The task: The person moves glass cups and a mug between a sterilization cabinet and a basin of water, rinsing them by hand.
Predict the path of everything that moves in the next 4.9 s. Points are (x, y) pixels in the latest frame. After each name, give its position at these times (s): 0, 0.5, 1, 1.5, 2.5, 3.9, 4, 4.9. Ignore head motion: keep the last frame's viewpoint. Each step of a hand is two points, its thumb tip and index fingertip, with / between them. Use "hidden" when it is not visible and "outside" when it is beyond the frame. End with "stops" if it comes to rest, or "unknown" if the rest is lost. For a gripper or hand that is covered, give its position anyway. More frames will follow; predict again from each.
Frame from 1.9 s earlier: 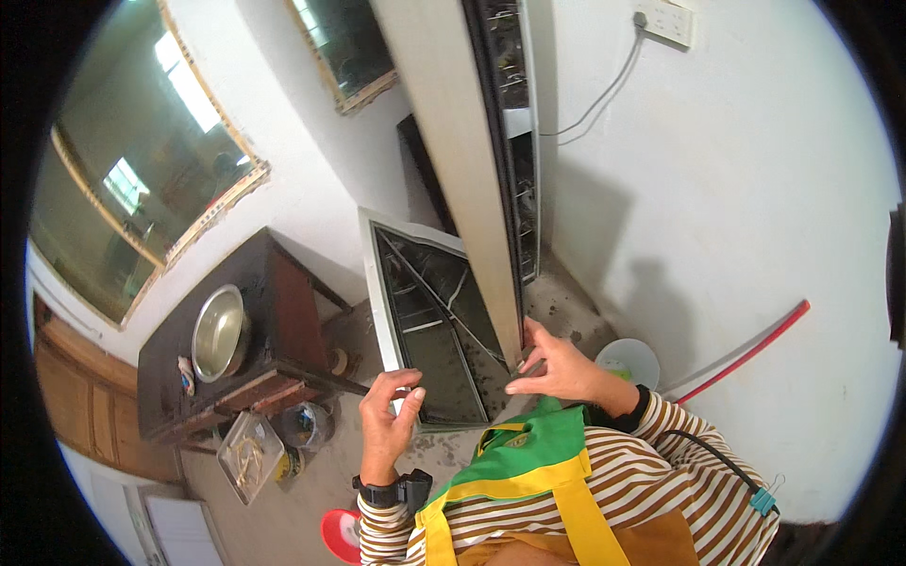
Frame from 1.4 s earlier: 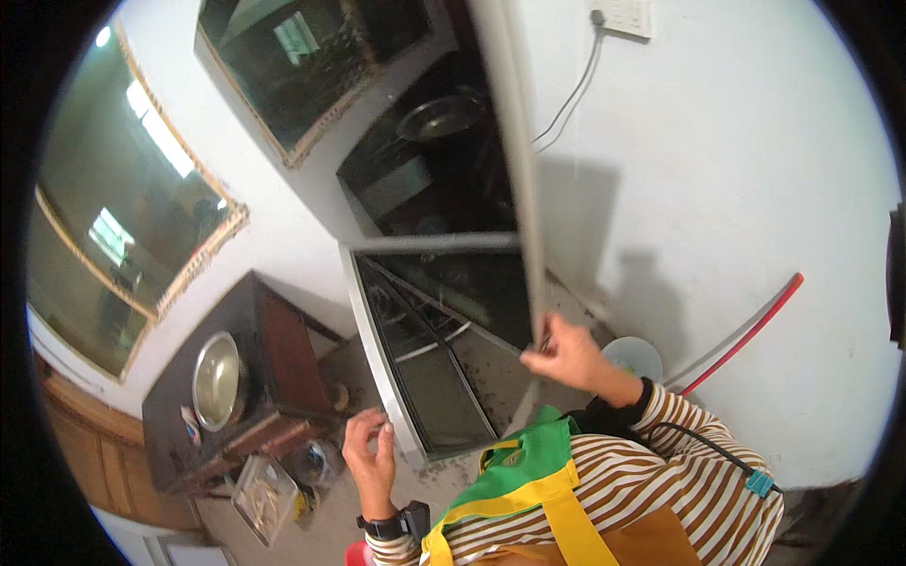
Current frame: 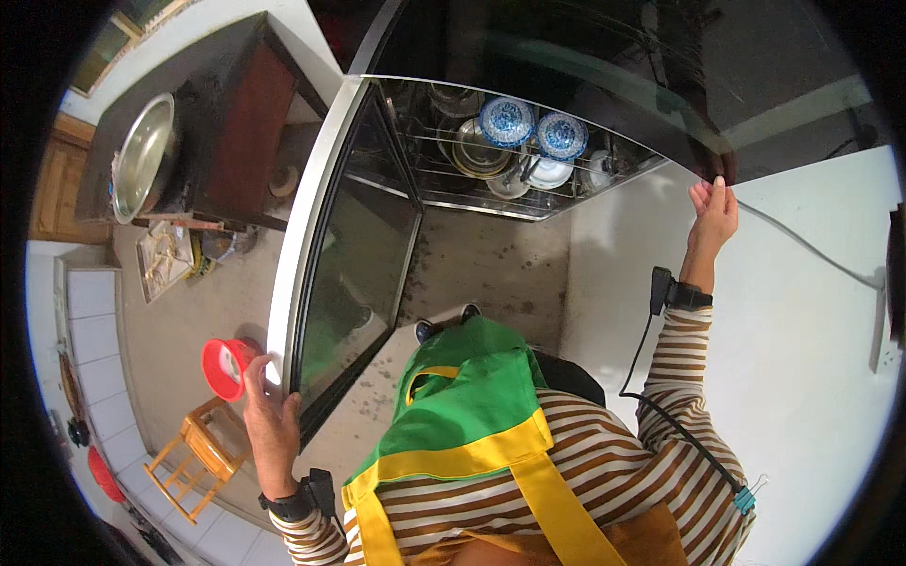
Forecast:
upper black glass cabinet door: (609, 64) (672, 86) (638, 45) stops
lower silver-framed glass cabinet door: (347, 255) (326, 310) (314, 293) stops
stack of blue-and-white bowls: (562, 136) (562, 136) (562, 136) (570, 178) (584, 172) (615, 182) (614, 183) (462, 302)
left hand: (292, 403)/(270, 359) (270, 443)/(250, 415) (249, 430)/(229, 411) (380, 403)/(378, 393) (402, 372)/(402, 365) (407, 367)/(407, 359) (407, 367)/(407, 359) (469, 326)/(436, 273)
right hand: (720, 180)/(718, 181) (741, 250)/(731, 249) (656, 232)/(652, 231) (585, 168)/(607, 159) (595, 168)/(619, 160) (627, 200)/(632, 190) (628, 203)/(632, 190) (499, 288)/(497, 277)

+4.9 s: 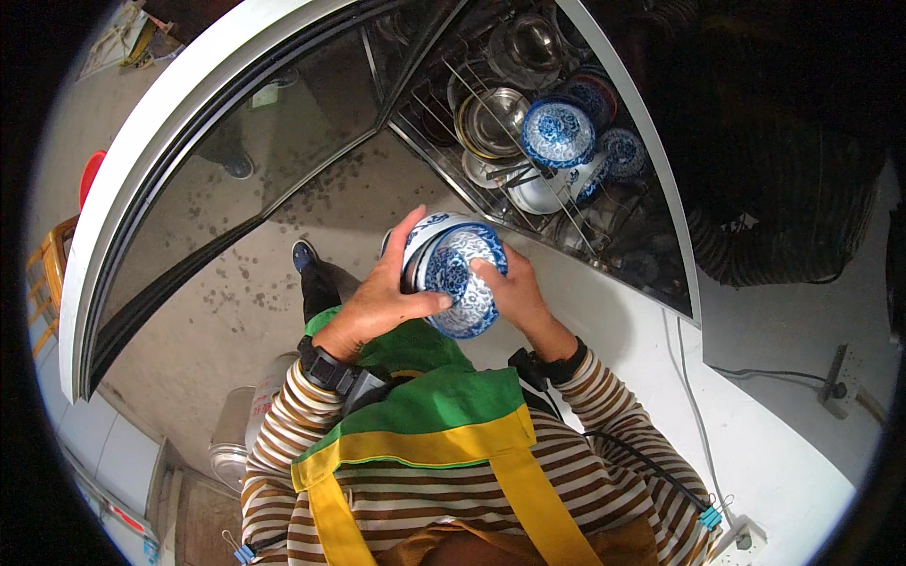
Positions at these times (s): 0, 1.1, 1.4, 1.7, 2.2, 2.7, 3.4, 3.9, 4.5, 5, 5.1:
stack of blue-and-white bowls: (453, 272) (398, 303) stops
stack of blue-and-white bowls: (621, 154) (621, 154) (621, 154) (608, 182) (615, 162) (614, 157) (615, 161) (613, 169) (614, 180) (610, 219) (598, 225)
left hand: (445, 304)/(426, 210) (381, 322)/(377, 248) (379, 320)/(374, 246) (379, 315)/(372, 244) (380, 318)/(371, 244) (380, 317)/(368, 247) (379, 321)/(369, 252) stops
right hand: (475, 261)/(474, 244) (606, 163)/(610, 144) (604, 170)/(608, 158) (618, 191)/(627, 190) (618, 181)/(633, 184) (612, 171)/(619, 167) (619, 166)/(631, 175) (606, 179)/(626, 182) (615, 193)/(609, 193) (609, 234)/(595, 221) (598, 240)/(577, 228)

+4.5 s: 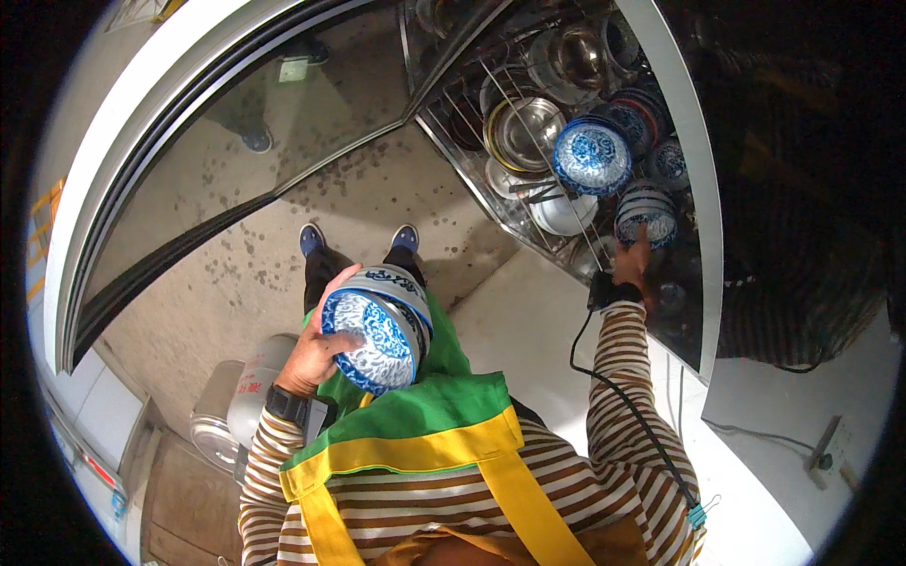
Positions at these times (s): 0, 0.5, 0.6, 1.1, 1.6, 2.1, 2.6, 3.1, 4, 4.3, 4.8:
stack of blue-and-white bowls: (377, 330) (379, 331) (378, 330) (362, 322) (330, 312) (297, 299) (288, 283) (288, 263) (321, 272) (335, 273) (354, 299)
stack of blue-and-white bowls: (646, 216) (632, 263) (617, 270) (560, 251) (553, 220) (577, 191) (577, 213) (587, 204) (600, 228) (576, 256) (497, 316)
left hand: (358, 350)/(359, 270) (360, 350)/(364, 269) (360, 352)/(361, 274) (356, 342)/(335, 286) (331, 327)/(311, 301) (304, 317)/(277, 290) (290, 300)/(272, 271) (287, 279)/(271, 246) (311, 281)/(307, 241) (317, 272)/(319, 224) (329, 284)/(339, 231)
right hand: (644, 229)/(637, 226) (629, 275)/(617, 258) (616, 280)/(596, 265) (557, 212)/(560, 214) (550, 206)/(527, 203) (571, 184)/(544, 171) (581, 201)/(559, 185) (584, 206)/(570, 191) (592, 231)/(591, 212) (572, 262)/(574, 243) (502, 318)/(510, 308)

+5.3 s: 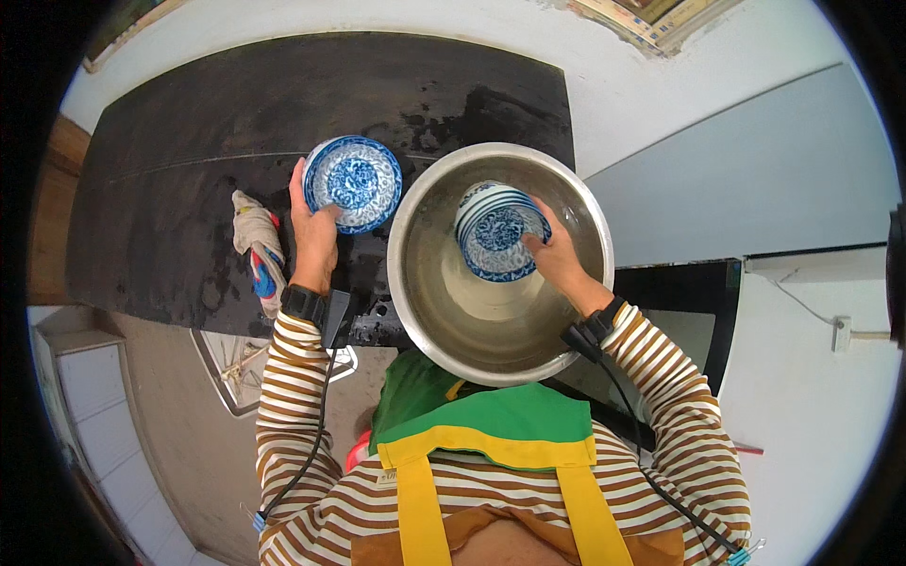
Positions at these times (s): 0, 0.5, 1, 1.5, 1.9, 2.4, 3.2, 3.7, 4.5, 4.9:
stack of blue-and-white bowls: (353, 184) (357, 182) (351, 168) (343, 164) (344, 183) stops
stack of blue-and-white bowls: (501, 232) (467, 283) (449, 301) (454, 305) (454, 305) (443, 302) (506, 365) stops
left hand: (337, 210)/(308, 160) (334, 202)/(314, 154) (338, 195)/(335, 169) (334, 174)/(343, 178) (290, 222)/(290, 214) (417, 375)/(421, 364) (540, 493)/(531, 488) (673, 525)/(671, 517) (630, 470)/(628, 472) (597, 485)/(593, 486)
right hand: (522, 236)/(529, 198) (487, 298)/(492, 271) (476, 309)/(484, 271) (479, 327)/(491, 281) (491, 343)/(502, 297) (488, 370)/(491, 366) (598, 525)/(601, 516) outside (707, 550)/(711, 543) (749, 523)/(752, 516)

